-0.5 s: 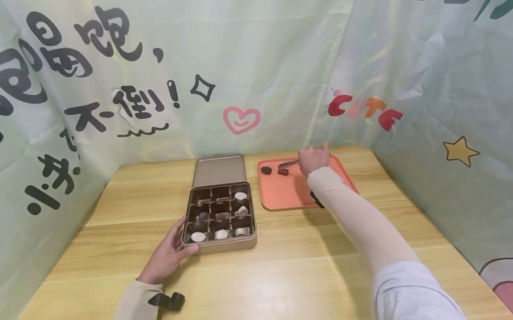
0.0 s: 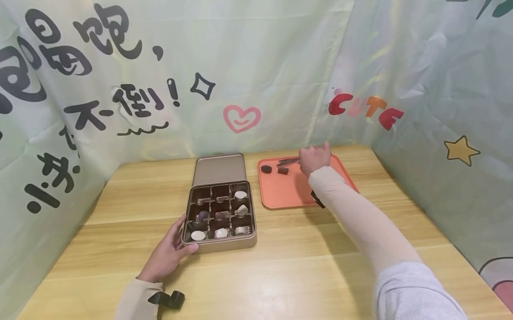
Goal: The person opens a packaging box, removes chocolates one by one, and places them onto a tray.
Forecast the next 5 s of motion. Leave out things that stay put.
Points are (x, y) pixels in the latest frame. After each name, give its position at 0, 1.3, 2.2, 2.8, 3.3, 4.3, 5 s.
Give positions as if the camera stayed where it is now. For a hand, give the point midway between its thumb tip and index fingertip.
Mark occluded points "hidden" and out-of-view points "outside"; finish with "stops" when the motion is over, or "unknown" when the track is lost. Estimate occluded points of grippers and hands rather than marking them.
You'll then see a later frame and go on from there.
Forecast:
metal tongs: (293, 161) (268, 165) (254, 180) (245, 188) (258, 164) (245, 188) (248, 177)
white oval chocolate: (240, 195) (240, 195) (240, 195) (240, 195) (237, 197) (238, 191) (238, 184)
right hand: (305, 165) (279, 164) (265, 180) (257, 177) (250, 183) (255, 176) (257, 166)

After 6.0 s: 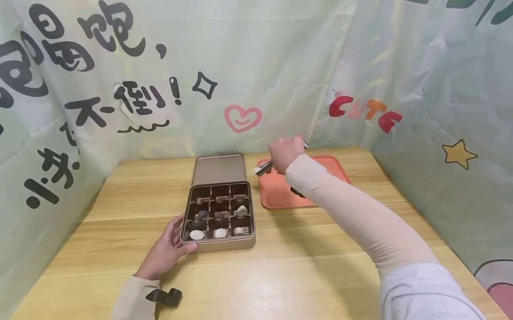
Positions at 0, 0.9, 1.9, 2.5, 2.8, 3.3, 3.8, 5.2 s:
metal tongs: (270, 165) (290, 165) (302, 168) (310, 166) (313, 165) (312, 162) (304, 161) (264, 169)
white oval chocolate: (257, 170) (278, 170) (291, 172) (299, 168) stops
right hand: (283, 161) (302, 160) (313, 164) (322, 162) (326, 163) (326, 162) (316, 165) (276, 174)

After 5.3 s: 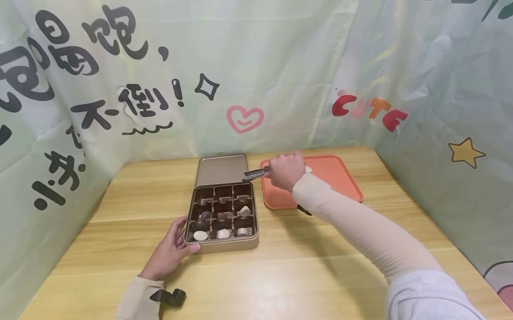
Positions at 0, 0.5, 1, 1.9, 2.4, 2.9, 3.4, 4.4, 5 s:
metal tongs: (264, 172) (251, 182) (236, 189) (213, 204) (222, 174) (227, 178) (230, 177) (214, 192) (236, 177)
dark round chocolate: (205, 215) (205, 215) (205, 215) (205, 215) (204, 216) (203, 217) (203, 214) (204, 199) (224, 184)
right hand: (275, 176) (261, 183) (245, 189) (223, 196) (210, 197) (209, 198) (211, 196) (224, 181) (248, 169)

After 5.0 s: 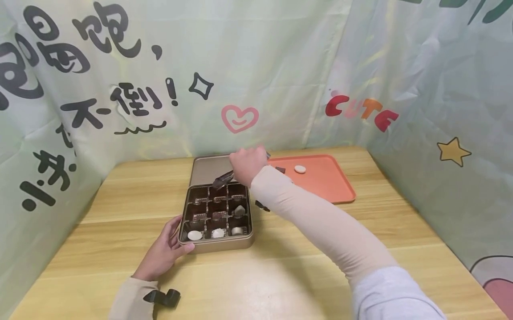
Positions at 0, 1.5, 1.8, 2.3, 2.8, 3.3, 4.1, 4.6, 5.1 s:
metal tongs: (230, 176) (296, 163) (308, 162) (319, 162) (329, 163) (331, 164) (323, 160) (301, 161) (276, 169)
dark round chocolate: (218, 183) (282, 166) (293, 165) (303, 164) (314, 165) stops
right hand: (243, 169) (306, 164) (318, 165) (330, 163) (341, 168) (345, 166) (335, 168) (311, 167) (287, 173)

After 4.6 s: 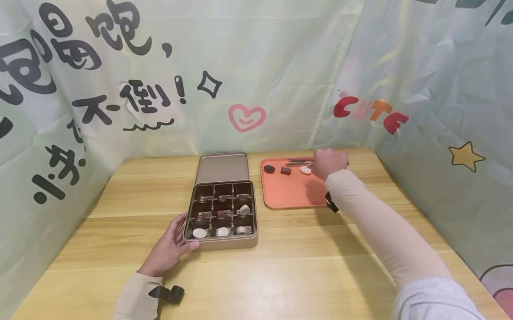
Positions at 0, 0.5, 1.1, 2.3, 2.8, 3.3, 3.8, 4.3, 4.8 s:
metal tongs: (308, 162) (282, 169) (256, 182) (229, 205) (227, 206) (228, 205) (228, 197) (228, 190) (241, 181)
small milk-brown chocolate: (223, 213) (223, 213) (223, 213) (223, 213) (222, 213) (221, 213) (220, 211) (218, 203) (224, 192)
right hand: (317, 168) (294, 174) (266, 185) (239, 191) (235, 191) (237, 187) (239, 182) (242, 179) (253, 176)

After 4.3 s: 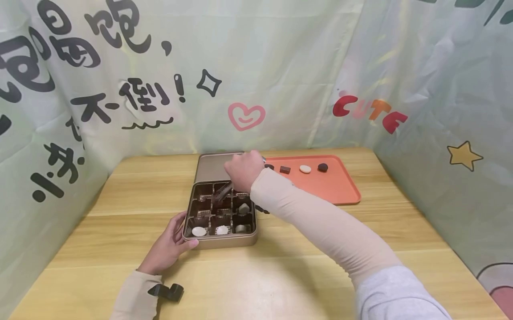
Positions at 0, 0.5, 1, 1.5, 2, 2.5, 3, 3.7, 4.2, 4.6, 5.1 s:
metal tongs: (228, 188) (241, 180) (255, 172) (269, 167) (277, 165) (288, 169) (291, 171) (292, 171) (289, 170) (281, 170) (267, 175)
small milk-brown chocolate: (217, 202) (224, 191) (239, 183) (251, 177) (260, 174) (271, 177) stops
right hand: (242, 177) (253, 175) (270, 170) (280, 169) (290, 168) (299, 170) (303, 170) (303, 171) (300, 172) (292, 173) (280, 177)

